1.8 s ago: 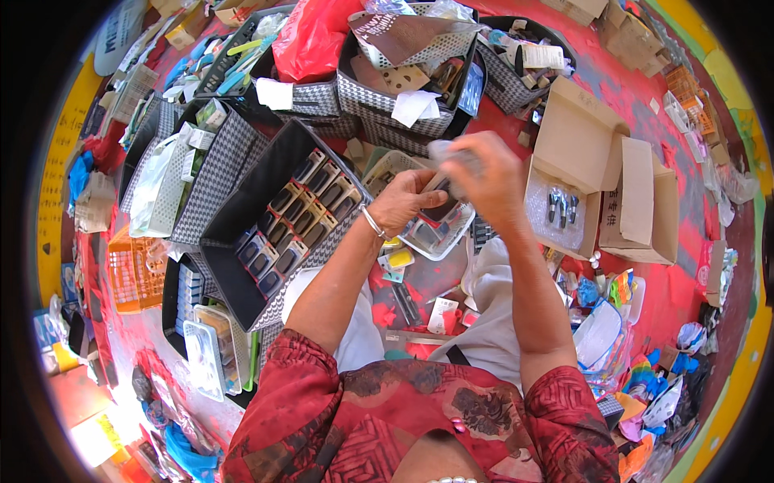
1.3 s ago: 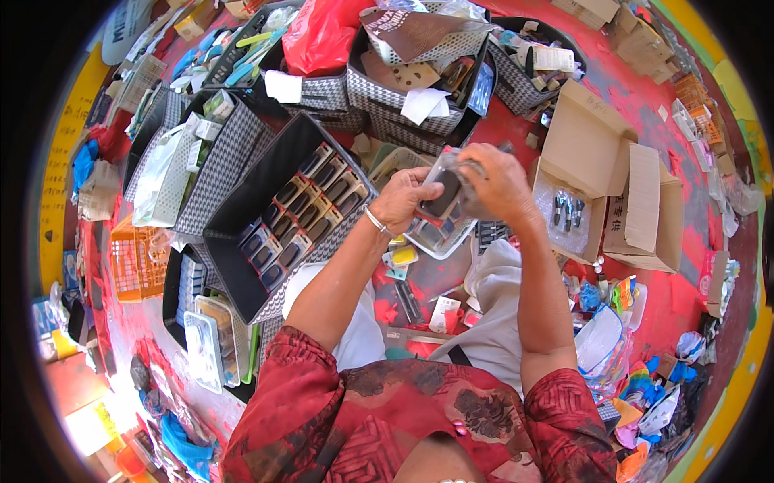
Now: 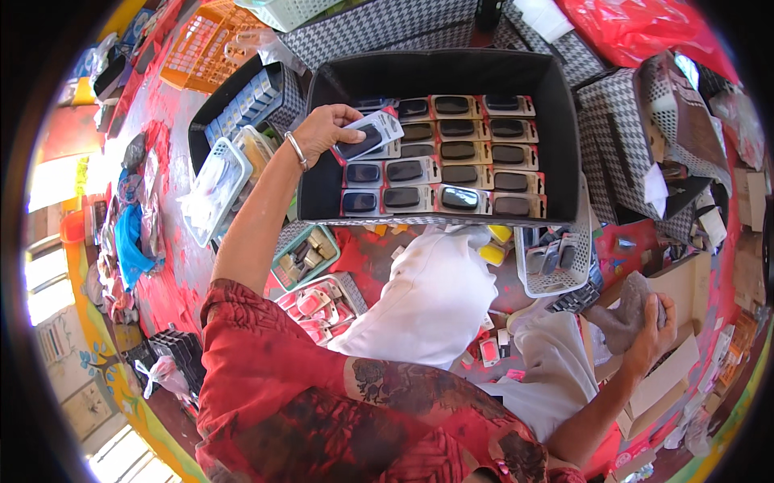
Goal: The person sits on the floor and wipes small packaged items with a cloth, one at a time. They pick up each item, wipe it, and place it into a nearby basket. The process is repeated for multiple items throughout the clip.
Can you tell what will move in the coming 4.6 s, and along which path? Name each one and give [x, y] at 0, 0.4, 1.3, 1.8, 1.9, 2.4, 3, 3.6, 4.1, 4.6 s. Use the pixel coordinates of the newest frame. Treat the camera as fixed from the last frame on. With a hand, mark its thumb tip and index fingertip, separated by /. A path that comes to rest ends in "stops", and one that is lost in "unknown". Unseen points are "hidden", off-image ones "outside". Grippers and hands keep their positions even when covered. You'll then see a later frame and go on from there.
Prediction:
gray-brown wiping cloth: [623, 314] [613, 306] [622, 314] [632, 316] [641, 320] [631, 327] [635, 309] hidden hidden [611, 339]
dark oval item in blister pack: [366, 135] [395, 126] [415, 150] stops
dark oval item in blister pack: [567, 255] [567, 255] [567, 255] [567, 255] [567, 255] [567, 255] [567, 255] [563, 257] [559, 259] [652, 281]
left hand: [362, 138]/[363, 122] [389, 127]/[391, 114] [400, 162]/[410, 138] [365, 160]/[392, 141] [362, 153]/[391, 135] outside [639, 294]/[638, 278] [621, 251]/[621, 238] [622, 245]/[625, 238] [662, 245]/[675, 262]
right hand: [654, 296]/[652, 297] [644, 285]/[643, 290] [655, 300]/[654, 303] [663, 309]/[664, 309] [675, 314]/[674, 313] [663, 309]/[667, 307] [662, 299]/[659, 294] [555, 242]/[561, 229] [580, 259]/[581, 259] [649, 300]/[640, 302]

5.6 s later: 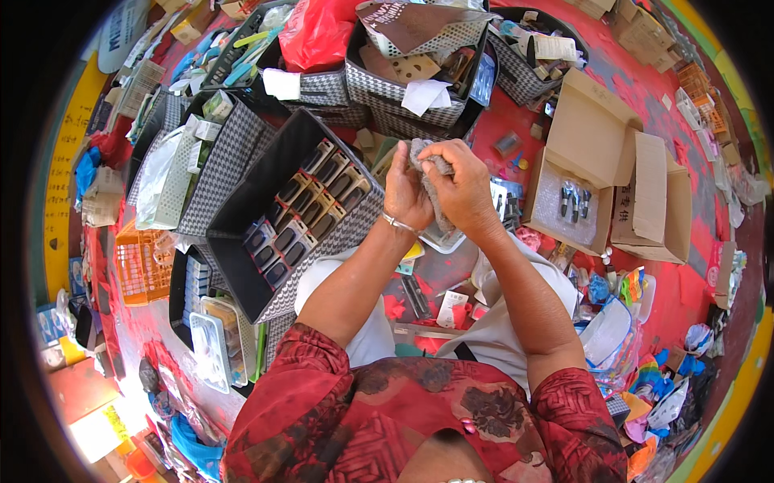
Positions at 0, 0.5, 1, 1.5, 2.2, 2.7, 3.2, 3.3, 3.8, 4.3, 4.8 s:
gray-brown wiping cloth: [433, 184] [489, 150] [478, 161] [469, 197] [455, 159] [462, 155] [468, 166] [444, 159] [512, 158] [509, 171] [491, 207]
dark oval item in blister pack: [417, 163] [456, 185] [426, 150] [441, 134] [424, 147] [438, 162] [415, 148] [416, 148] [412, 152] [436, 167] [451, 192]
left hand: [402, 147]/[442, 147] [433, 159]/[460, 157] [380, 131]/[406, 118] [370, 120]/[419, 113] [439, 153]/[444, 138] [443, 150]/[449, 143] [402, 132]/[414, 129] [402, 132]/[420, 131] [396, 132]/[410, 130] [447, 159]/[452, 154] [460, 190]/[458, 187]
right hand: [429, 164]/[428, 156] [509, 113]/[491, 110] [490, 157]/[485, 145] [472, 145]/[467, 151] [456, 142]/[461, 128] [463, 145]/[462, 137] [472, 149]/[478, 139] [444, 167]/[447, 157] [514, 136]/[518, 130] [507, 135]/[510, 127] [473, 169]/[473, 169]

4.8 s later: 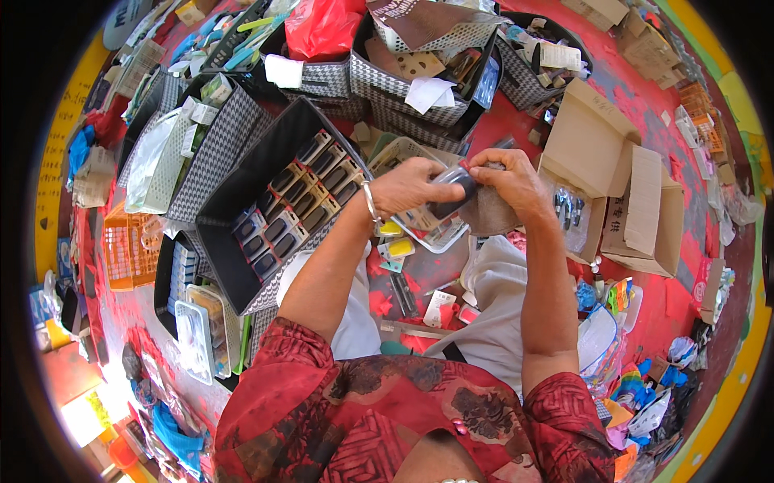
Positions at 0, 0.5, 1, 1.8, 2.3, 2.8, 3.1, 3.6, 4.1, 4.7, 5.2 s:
gray-brown wiping cloth: [489, 210] [454, 200] [443, 160] [474, 208] [457, 198] [460, 188] [445, 171] [415, 153] [456, 147] [434, 177] [471, 150]
dark oval item in blister pack: [450, 192] [426, 148] [422, 159] [413, 143] [437, 138] [423, 149] [430, 164] [414, 161] [436, 190] [419, 183] [438, 179]
left hand: [460, 191]/[457, 188] [415, 138]/[429, 134] [449, 168]/[452, 152] [408, 130]/[413, 124] [412, 125]/[407, 119] [395, 127]/[431, 131] [415, 139]/[446, 150] [394, 136]/[423, 135] [418, 141]/[449, 151] [414, 142]/[444, 148] [420, 147]/[448, 156]
right hand: [474, 171]/[474, 171] [463, 160]/[461, 159] [449, 148]/[447, 140] [477, 179]/[480, 172] [460, 161]/[466, 161] [464, 161]/[466, 153] [457, 150]/[455, 142] [411, 166]/[417, 148] [460, 130]/[473, 116] [431, 167]/[436, 153] [474, 137]/[478, 130]

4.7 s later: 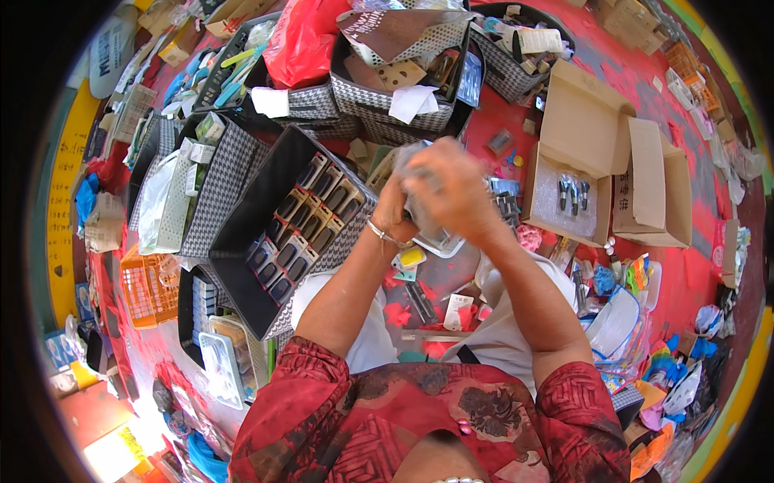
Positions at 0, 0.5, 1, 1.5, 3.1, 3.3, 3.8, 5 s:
gray-brown wiping cloth: [421, 187] [456, 154] [467, 165] [479, 176] [487, 143] [404, 167] [436, 154] [497, 156]
dark oval item in blister pack: [412, 193] [432, 187] [412, 176] [400, 167] [428, 180] [424, 179] [415, 178] [418, 172]
left hand: [400, 155]/[431, 155] [408, 158]/[436, 162] [387, 151]/[419, 151] [375, 145]/[405, 140] [412, 161]/[446, 165] [394, 159]/[428, 162] [394, 161]/[424, 158] [431, 188]/[427, 154]
right hand: [416, 177]/[419, 163] [457, 139]/[461, 132] [466, 147]/[473, 142] [478, 158]/[488, 156] [475, 127]/[477, 122] [405, 193]/[403, 183] [440, 152]/[442, 142] [500, 125]/[501, 123]

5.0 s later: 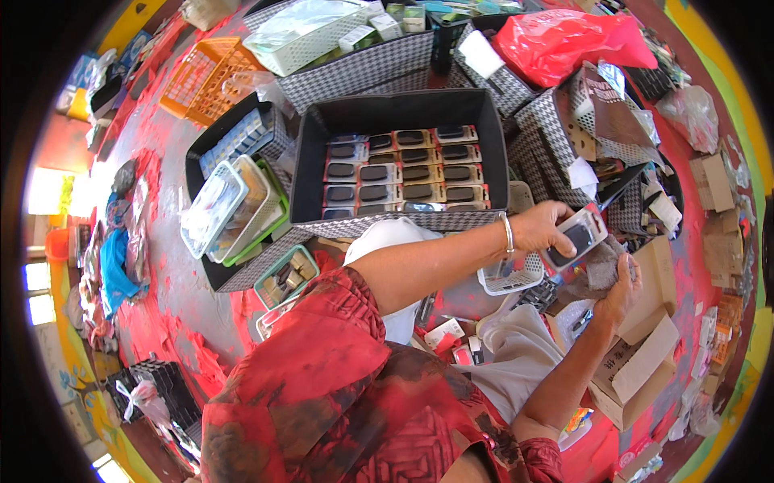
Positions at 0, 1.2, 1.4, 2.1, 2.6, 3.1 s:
gray-brown wiping cloth: [602, 268] [584, 262] [583, 263] [598, 262] [622, 282] hidden
dark oval item in blister pack: [574, 238] [379, 152] [379, 154] [386, 152] stops
left hand: [572, 255]/[580, 228] [377, 150]/[379, 145] [368, 155]/[374, 144] [356, 156]/[368, 136] [578, 246]/[587, 231] [573, 266]/[575, 263]
right hand: [623, 254]/[623, 252] [610, 254]/[605, 256] [609, 253]/[605, 253] [628, 262]/[626, 263] [647, 279]/[648, 276] [528, 257]/[527, 262]

